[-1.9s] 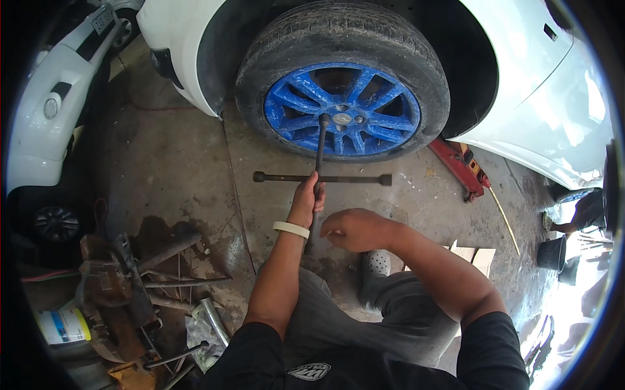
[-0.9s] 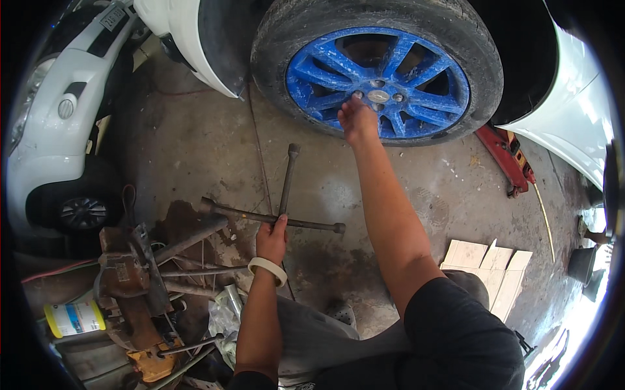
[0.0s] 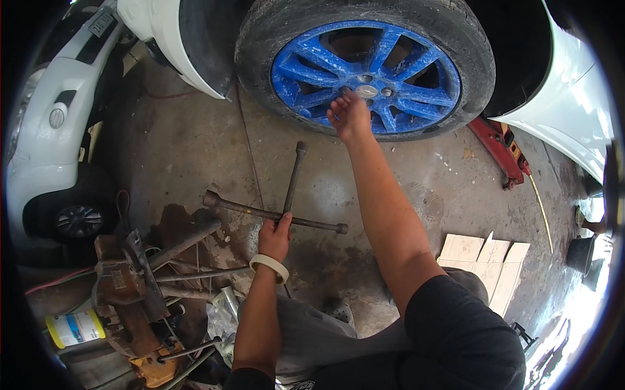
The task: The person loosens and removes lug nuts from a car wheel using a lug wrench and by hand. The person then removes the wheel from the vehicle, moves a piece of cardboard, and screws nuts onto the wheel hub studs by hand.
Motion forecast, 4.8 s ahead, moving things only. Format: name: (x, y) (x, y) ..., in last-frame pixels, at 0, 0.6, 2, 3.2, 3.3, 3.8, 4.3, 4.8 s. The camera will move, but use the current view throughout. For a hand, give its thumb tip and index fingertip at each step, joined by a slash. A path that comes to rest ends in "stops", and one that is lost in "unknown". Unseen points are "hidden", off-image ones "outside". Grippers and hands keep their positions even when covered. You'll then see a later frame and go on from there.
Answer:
cross-shaped lug wrench: (285, 218) hidden (291, 221) (304, 215) (309, 216) (327, 215) stops
metal lug nut: (346, 92) (346, 91) (345, 93) hidden hidden (394, 216) stops
metal lug nut: hidden hidden hidden hidden hidden hidden (375, 251) (382, 228)
right hand: (349, 91)/(340, 95) (347, 90)/(339, 95) (349, 89)/(340, 94) (401, 183)/(402, 182) (408, 200)/(411, 199) (397, 213)/(396, 207) (375, 253)/(377, 253) (383, 228)/(384, 227)

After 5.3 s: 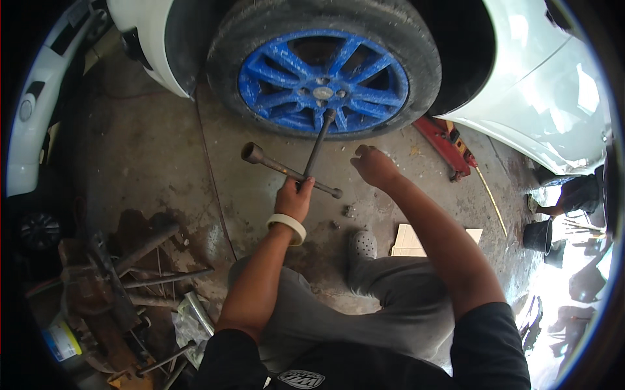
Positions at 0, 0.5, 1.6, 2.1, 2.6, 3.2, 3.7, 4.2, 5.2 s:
cross-shaped lug wrench: (304, 179) (327, 163) (332, 150) (337, 156) (345, 142) (343, 156) (348, 152) (349, 152) (342, 149)
left hand: (311, 178)/(304, 183) (328, 160)/(326, 172) (337, 148)/(333, 157) (319, 144)/(351, 167) (332, 140)/(355, 157) (351, 200)/(353, 203) (361, 199)/(364, 201) (365, 188)/(368, 197) (357, 185)/(361, 203)
right hand: (357, 161)/(361, 153) (375, 153)/(380, 152) (374, 171)/(375, 164) (389, 188)/(393, 193) (325, 147)/(334, 126) (371, 126)/(362, 151) (418, 132)/(398, 136) (282, 258)/(272, 232) (269, 211)/(264, 188)

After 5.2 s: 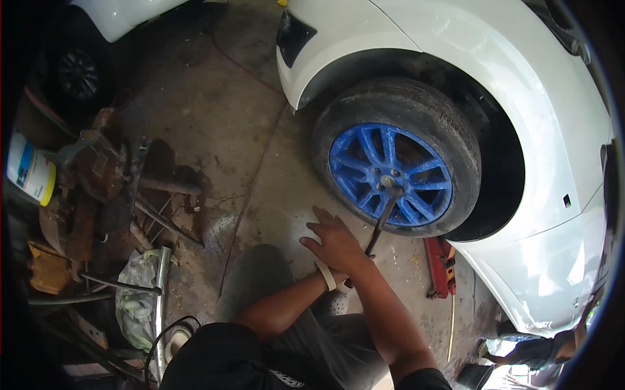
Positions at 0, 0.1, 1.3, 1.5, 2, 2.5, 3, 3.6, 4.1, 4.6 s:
cross-shaped lug wrench: (379, 226) (380, 226) (373, 229) (373, 229) (375, 227) (374, 229) stops
left hand: (374, 257)/(368, 271) (373, 252)/(368, 268) (363, 269)/(361, 263) (363, 259)/(365, 254) (371, 253)/(373, 249) (368, 255)/(371, 253) (353, 259)/(354, 257) (353, 259)/(356, 251) (350, 259)/(354, 249) (358, 254)/(358, 252)
right hand: (313, 235)/(318, 218) (321, 239)/(326, 225) (359, 248)/(359, 238) (310, 263)/(313, 249) (332, 255)/(332, 240) (340, 252)/(345, 232) (341, 242)/(349, 223) (322, 237)/(343, 213) (337, 212)/(366, 190) (381, 223)/(381, 220)

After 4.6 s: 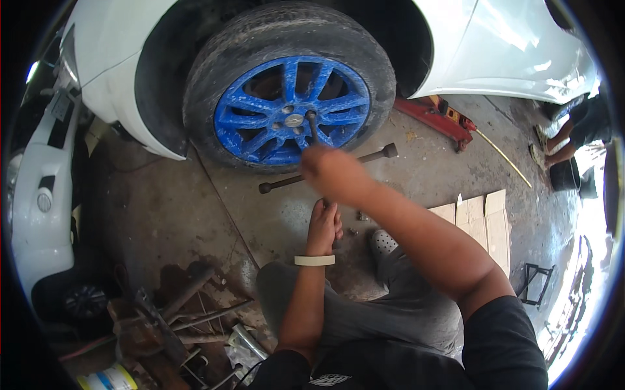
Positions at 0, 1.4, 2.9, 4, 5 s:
left hand: (334, 203)/(335, 199) (332, 203)/(345, 203) (337, 226)/(345, 228) (316, 222)/(312, 227) (358, 240)/(362, 242)
right hand: (307, 170)/(308, 166) (325, 165)/(328, 189) (326, 179)/(327, 182) (315, 179)/(317, 181) (328, 190)/(331, 196)

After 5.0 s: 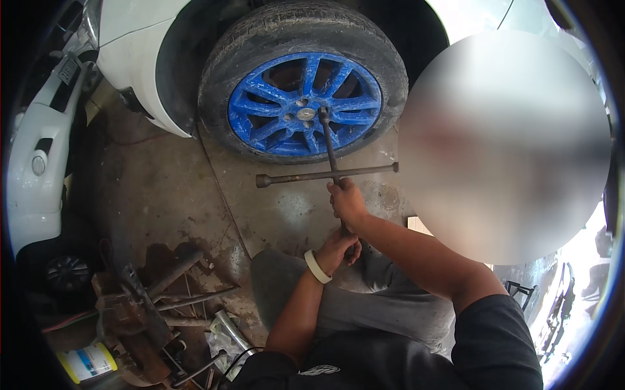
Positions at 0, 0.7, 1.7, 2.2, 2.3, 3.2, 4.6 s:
cross-shaped lug wrench: (335, 174) (323, 216) (260, 337) (235, 328) (232, 325) hidden hidden
long brass-colored jack handle: (497, 175) (497, 175) (497, 175) (497, 175) (497, 175) (497, 175) (464, 187)
left hand: (355, 236)/(357, 238) (329, 242)/(323, 250) (301, 277)/(291, 272) (275, 269)/(266, 260) (279, 255)/(273, 246) (344, 235)/(337, 225) (334, 238)/(324, 229)
right hand: (330, 184)/(332, 191) (328, 226)/(331, 228) (266, 336)/(263, 331) (243, 329)/(243, 330) (243, 322)/(243, 322) (448, 233)/(451, 227) (466, 192)/(466, 187)

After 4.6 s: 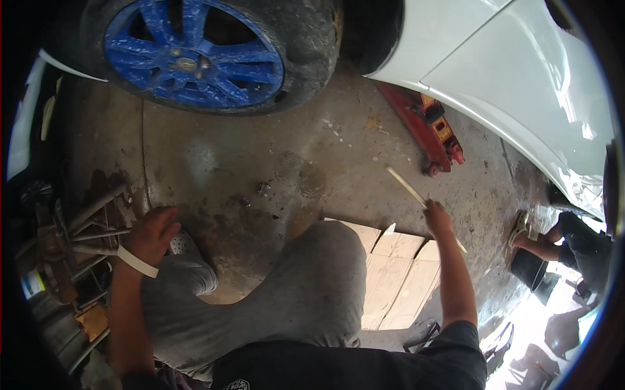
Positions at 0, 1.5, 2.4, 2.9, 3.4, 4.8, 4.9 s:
car wheel with blue rim: (192, 51) (206, 37) (200, 40) (196, 41) (176, 85) (120, 142) (122, 143)
metal lug nut: (204, 62) (228, 63) hidden hidden hidden hidden hidden
long brass-colored jack handle: (427, 206) (379, 148) stops
left hand: (175, 227)/(174, 212) (139, 44)/(136, 52) (114, 54)/(142, 32) (101, 58)/(138, 32) (69, 144)/(117, 106) unknown
right hand: (426, 212)/(429, 206) (232, 64)/(225, 66) (211, 58)/(217, 50) (197, 35)/(201, 24) (180, 124)/(191, 103) (128, 264)/(125, 239) (145, 275)/(142, 254)

